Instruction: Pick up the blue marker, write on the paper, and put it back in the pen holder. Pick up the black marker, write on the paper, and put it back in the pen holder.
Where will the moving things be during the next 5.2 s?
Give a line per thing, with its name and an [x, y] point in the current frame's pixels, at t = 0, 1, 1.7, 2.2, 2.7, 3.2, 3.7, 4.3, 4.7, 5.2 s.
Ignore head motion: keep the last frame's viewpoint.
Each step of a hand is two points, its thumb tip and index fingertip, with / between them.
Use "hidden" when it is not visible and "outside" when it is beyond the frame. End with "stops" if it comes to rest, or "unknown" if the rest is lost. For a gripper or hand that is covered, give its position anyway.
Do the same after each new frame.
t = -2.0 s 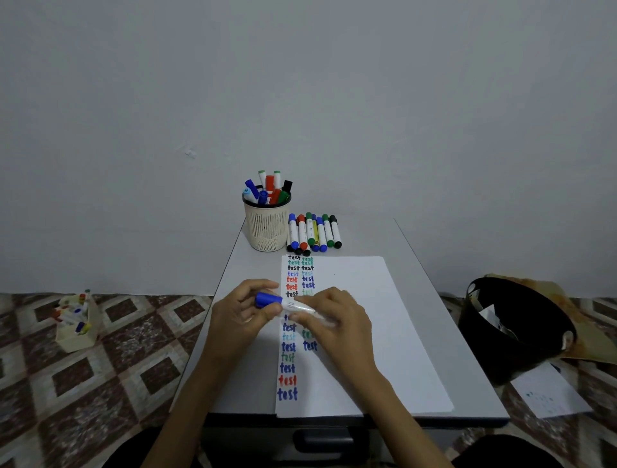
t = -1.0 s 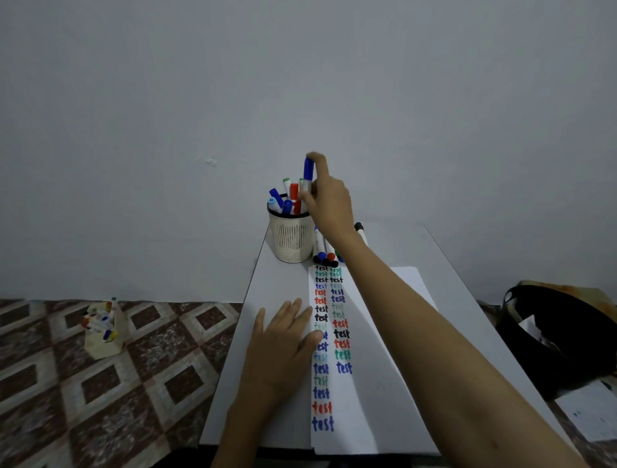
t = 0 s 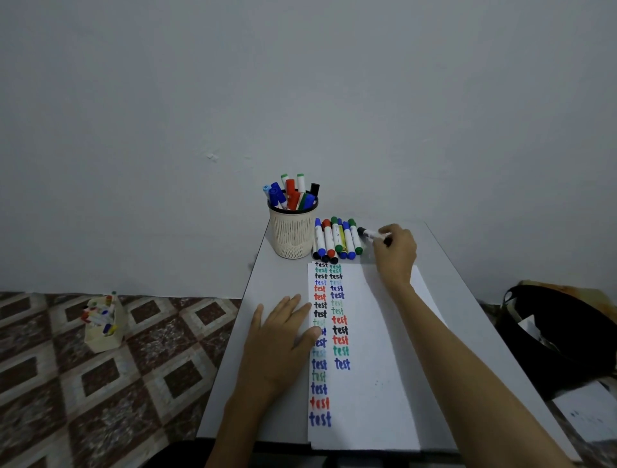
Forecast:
white marker with black ends: [375, 235] [338, 303] [387, 304] [384, 343] [380, 344] [379, 343] [382, 343] [384, 341] [388, 339] [395, 338]
black marker cap: [362, 232] hidden [298, 325] [305, 335] [303, 335] stops
left hand: [317, 326]/[310, 294] [322, 319]/[325, 311] [319, 317]/[319, 303] [321, 333]/[322, 322] stops
right hand: [379, 236]/[380, 231] [325, 303]/[325, 303] [361, 289]/[370, 294] [341, 340]/[364, 345] [341, 348]/[359, 350] [341, 349]/[356, 351] [344, 347]/[361, 349] [345, 347]/[363, 352] [353, 343]/[371, 348] [356, 344]/[370, 346]

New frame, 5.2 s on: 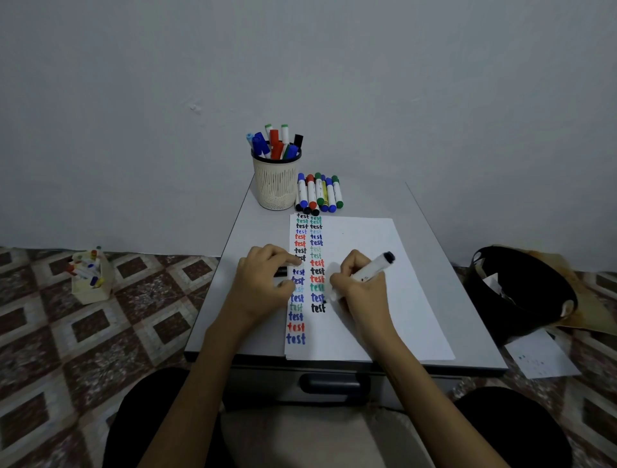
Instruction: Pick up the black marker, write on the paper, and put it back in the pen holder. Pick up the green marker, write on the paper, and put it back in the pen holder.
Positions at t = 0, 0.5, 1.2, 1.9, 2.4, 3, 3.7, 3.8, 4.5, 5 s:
white marker with black ends: [364, 274] [348, 266] [327, 270] [317, 271] [305, 262] [301, 113] [293, 144] stops
black marker cap: [281, 272] [289, 256] [294, 265] [293, 268] [290, 260] [311, 86] [294, 140] stops
white marker with green ends: [337, 191] [337, 191] [337, 191] [337, 191] [337, 191] [337, 191] [337, 191] [337, 191] [366, 186] [313, 248]
green marker cap: [335, 178] [335, 178] [335, 178] [335, 178] [335, 178] [335, 178] [335, 178] [335, 178] [344, 196] hidden
left hand: [292, 275]/[297, 263] [287, 260]/[295, 247] [285, 263]/[292, 252] [284, 264]/[290, 257] [285, 255]/[287, 242] [290, 269]/[288, 256] [290, 266]/[290, 254] [290, 266]/[290, 254] [290, 268]/[288, 258] [298, 263]/[305, 252]
right hand: [330, 280]/[342, 280] [336, 265]/[340, 258] [330, 270]/[335, 265] [323, 267]/[323, 266] [301, 264]/[305, 251] [305, 109]/[317, 75] [335, 172]/[332, 144] [342, 197]/[340, 178] [384, 178]/[387, 172] [322, 234]/[316, 234]

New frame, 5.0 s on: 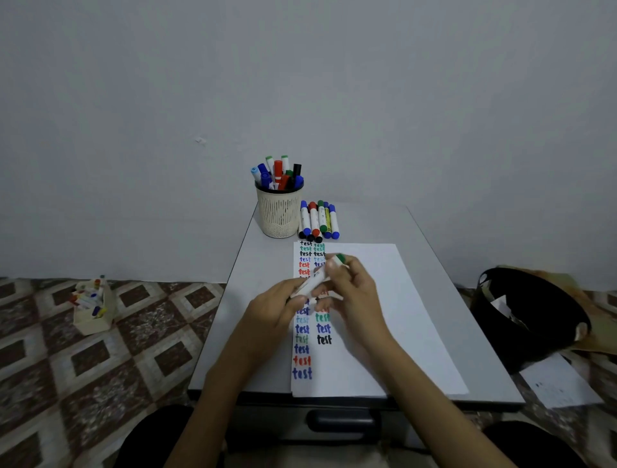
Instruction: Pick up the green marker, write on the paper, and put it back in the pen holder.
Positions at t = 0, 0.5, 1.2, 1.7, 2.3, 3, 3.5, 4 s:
white marker with green ends: [317, 278] [321, 284] [365, 299] [361, 316] [356, 319] [358, 318] [360, 318] [366, 315]
left hand: [302, 294]/[309, 281] [308, 297]/[313, 291] [308, 309]/[310, 297] [307, 307]/[307, 300] stops
right hand: [326, 264]/[320, 263] [310, 282]/[309, 282] [338, 290]/[337, 289] [320, 324]/[337, 325] [322, 329]/[339, 328] [321, 331]/[343, 330] [325, 331]/[346, 331] [330, 325]/[349, 326]

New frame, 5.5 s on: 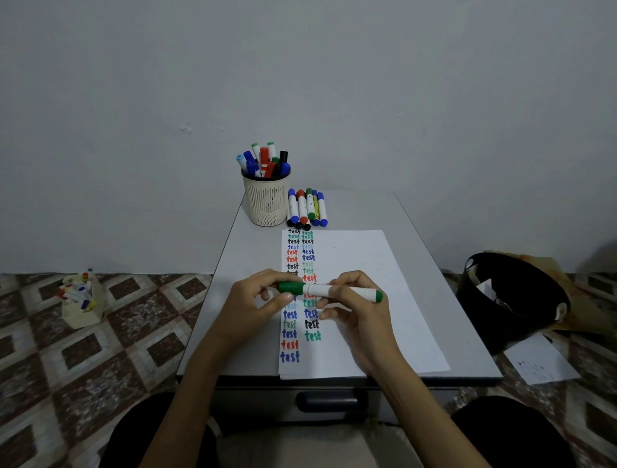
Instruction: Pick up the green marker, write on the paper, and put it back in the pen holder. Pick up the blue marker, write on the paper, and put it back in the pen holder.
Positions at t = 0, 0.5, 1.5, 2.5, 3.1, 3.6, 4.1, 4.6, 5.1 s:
white marker with green ends: [333, 291] [322, 293] [297, 278] [263, 166] [272, 167] stops
green marker cap: [290, 288] [281, 291] [277, 280] hidden [272, 164] stops
white marker with blue ends: [322, 208] [322, 208] [322, 208] [322, 208] [329, 203] [354, 185] [330, 281] [332, 284] [355, 304]
blue marker cap: [320, 196] [320, 196] [320, 196] [320, 196] [327, 196] [327, 195] [296, 300] [292, 310] [261, 324]
left hand: [291, 292]/[299, 277] [287, 293]/[292, 286] [284, 280]/[284, 271] [288, 291]/[292, 274] [289, 291]/[291, 271] [293, 290]/[293, 272] [319, 300]/[321, 287] [315, 300]/[322, 295] [287, 320]/[289, 304]
right hand: [327, 291]/[332, 284] [318, 293]/[329, 293] [303, 282]/[298, 269] [266, 166]/[263, 157] [329, 218]/[326, 215] [358, 177]/[361, 184] [309, 274]/[325, 276] [304, 280]/[326, 276] [314, 299]/[330, 299]

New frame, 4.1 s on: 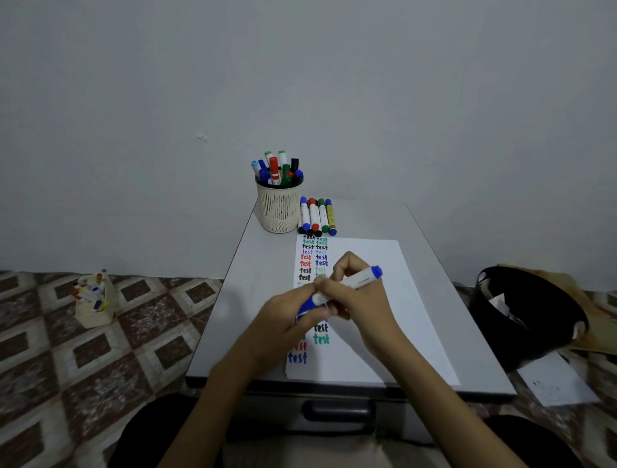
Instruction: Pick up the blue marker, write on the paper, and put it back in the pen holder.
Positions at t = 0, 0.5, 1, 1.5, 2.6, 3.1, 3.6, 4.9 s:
white marker with blue ends: [340, 288] [343, 287] [365, 307] [357, 315] [357, 315] [360, 312] [368, 311] [342, 309]
blue marker cap: [307, 306] [302, 315] [270, 328] [271, 332] [272, 331] [271, 330] [272, 331] [277, 314]
left hand: [328, 306]/[331, 294] [325, 306]/[332, 301] [296, 325]/[298, 310] [298, 326]/[300, 307] [298, 327]/[296, 310] [298, 328]/[296, 311] [297, 329]/[297, 310] [284, 320]/[287, 301]
right hand: [319, 280]/[335, 283] [314, 285]/[336, 282] [324, 305]/[340, 306] [317, 324]/[335, 322] [317, 325]/[336, 325] [322, 325]/[341, 326] [328, 320]/[348, 322] [334, 310]/[339, 306]

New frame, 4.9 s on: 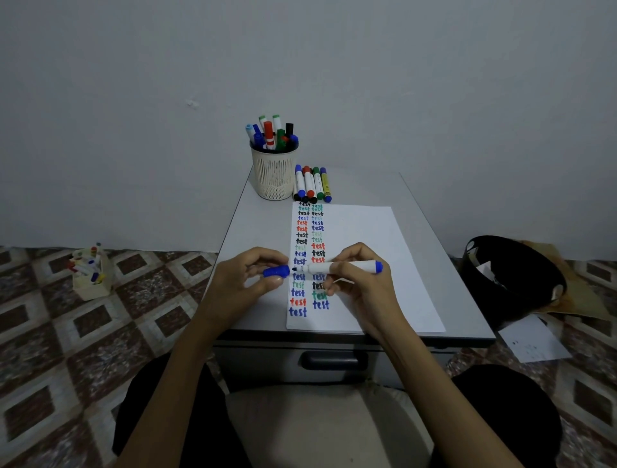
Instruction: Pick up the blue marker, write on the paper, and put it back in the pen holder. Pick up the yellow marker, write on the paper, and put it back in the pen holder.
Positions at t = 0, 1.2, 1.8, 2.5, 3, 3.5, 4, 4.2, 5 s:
white marker with blue ends: [337, 267] [304, 276] [299, 213] [261, 135] [271, 144] stops
blue marker cap: [276, 272] [269, 270] [277, 206] [261, 129] [271, 144] stops
yellow marker with blue ends: [326, 184] [326, 184] [326, 184] [326, 184] [326, 184] [337, 182] [328, 222] [306, 250] [306, 251]
dark blue marker cap: [323, 171] [323, 171] [323, 171] [323, 171] [323, 171] [324, 175] [298, 249] [270, 275] [266, 277]
left hand: [283, 278]/[285, 259] [276, 279]/[279, 263] [282, 264]/[267, 233] [287, 272]/[282, 241] [287, 273]/[282, 242] [288, 273]/[290, 251] [291, 260]/[285, 232] [294, 265]/[301, 253] [284, 266]/[290, 281]
right hand: [330, 267]/[335, 263] [302, 277]/[299, 269] [290, 217]/[289, 205] [264, 142]/[261, 122] [330, 160]/[323, 146] [338, 180]/[339, 177] [346, 192]/[341, 196] [301, 241]/[308, 227] [288, 252]/[293, 250]

